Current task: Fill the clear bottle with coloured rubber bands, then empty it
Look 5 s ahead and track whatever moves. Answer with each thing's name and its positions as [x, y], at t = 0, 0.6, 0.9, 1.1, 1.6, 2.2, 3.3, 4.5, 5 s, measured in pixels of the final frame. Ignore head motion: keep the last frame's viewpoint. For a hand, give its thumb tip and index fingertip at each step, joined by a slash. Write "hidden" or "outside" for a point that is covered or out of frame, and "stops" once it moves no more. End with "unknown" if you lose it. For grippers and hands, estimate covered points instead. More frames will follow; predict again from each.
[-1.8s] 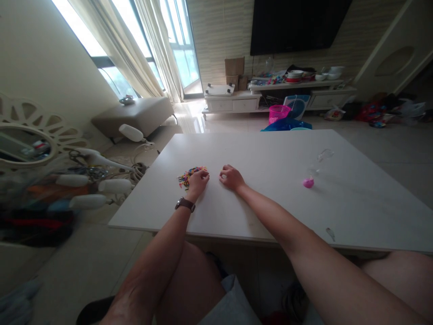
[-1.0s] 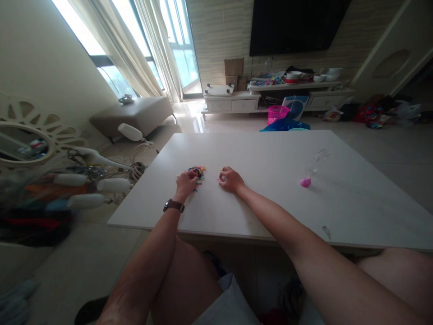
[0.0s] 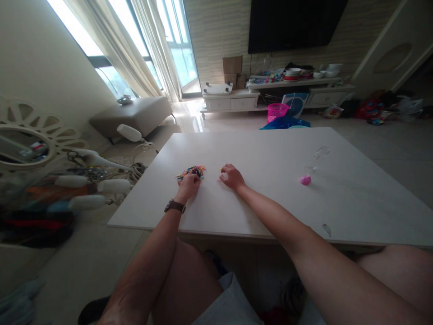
coral red rubber band: hidden [206, 181] [216, 186] [220, 189] [220, 191] stops
blue rubber band: hidden hidden hidden hidden hidden hidden [213, 180] [241, 169] [240, 167]
left hand: [199, 181]/[200, 182] [208, 182]/[207, 179] [217, 189]/[218, 188] [219, 192]/[222, 190] [217, 192]/[220, 190] [214, 189]/[217, 186] [213, 182]/[213, 178] [218, 185]/[219, 184] [216, 186]/[218, 184]
right hand: [221, 175]/[221, 175] [221, 174]/[221, 175] [221, 174]/[221, 175] [221, 174]/[221, 175] [220, 175]/[221, 176] [220, 175]/[221, 176] [215, 183]/[213, 182] [243, 168]/[242, 169] [244, 168]/[242, 169]

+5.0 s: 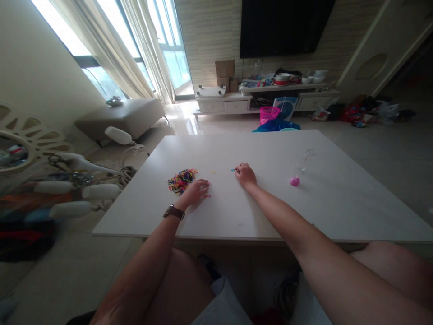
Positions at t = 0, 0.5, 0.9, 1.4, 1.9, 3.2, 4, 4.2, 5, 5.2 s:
left hand: [208, 189]/[211, 187] [184, 176]/[185, 174] [181, 180]/[183, 177] [181, 184]/[183, 183] [180, 180]/[179, 176] [178, 181]/[179, 182] [188, 184]/[191, 179] [185, 183]/[187, 178] [173, 179]/[170, 177] [171, 180]/[169, 178]
right hand: [236, 170]/[234, 171] [227, 177]/[225, 175] [215, 182]/[211, 177] [240, 174]/[237, 170] [242, 174]/[240, 171] stops

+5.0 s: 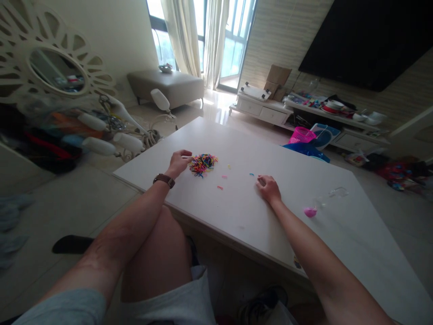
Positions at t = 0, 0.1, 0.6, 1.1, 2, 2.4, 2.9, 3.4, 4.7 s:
black rubber band: hidden hidden hidden hidden [233, 180] [236, 183] [244, 184] [247, 186] [247, 189]
left hand: [195, 158]/[193, 155] [193, 158]/[191, 156] [198, 169]/[196, 169] unknown
right hand: [258, 182]/[257, 180] [258, 182]/[257, 180] [258, 182]/[257, 180] [259, 182]/[257, 180] [255, 185]/[252, 184] [242, 197]/[236, 187] [246, 189]/[242, 186] [247, 187]/[247, 192] [250, 189]/[249, 191]

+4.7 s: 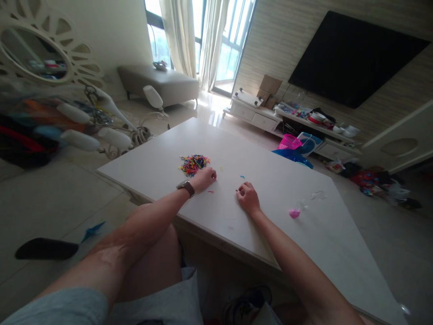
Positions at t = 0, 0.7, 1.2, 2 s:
left hand: [213, 179]/[215, 179] [205, 170]/[207, 170] [180, 169]/[180, 168] [184, 164]/[184, 163]

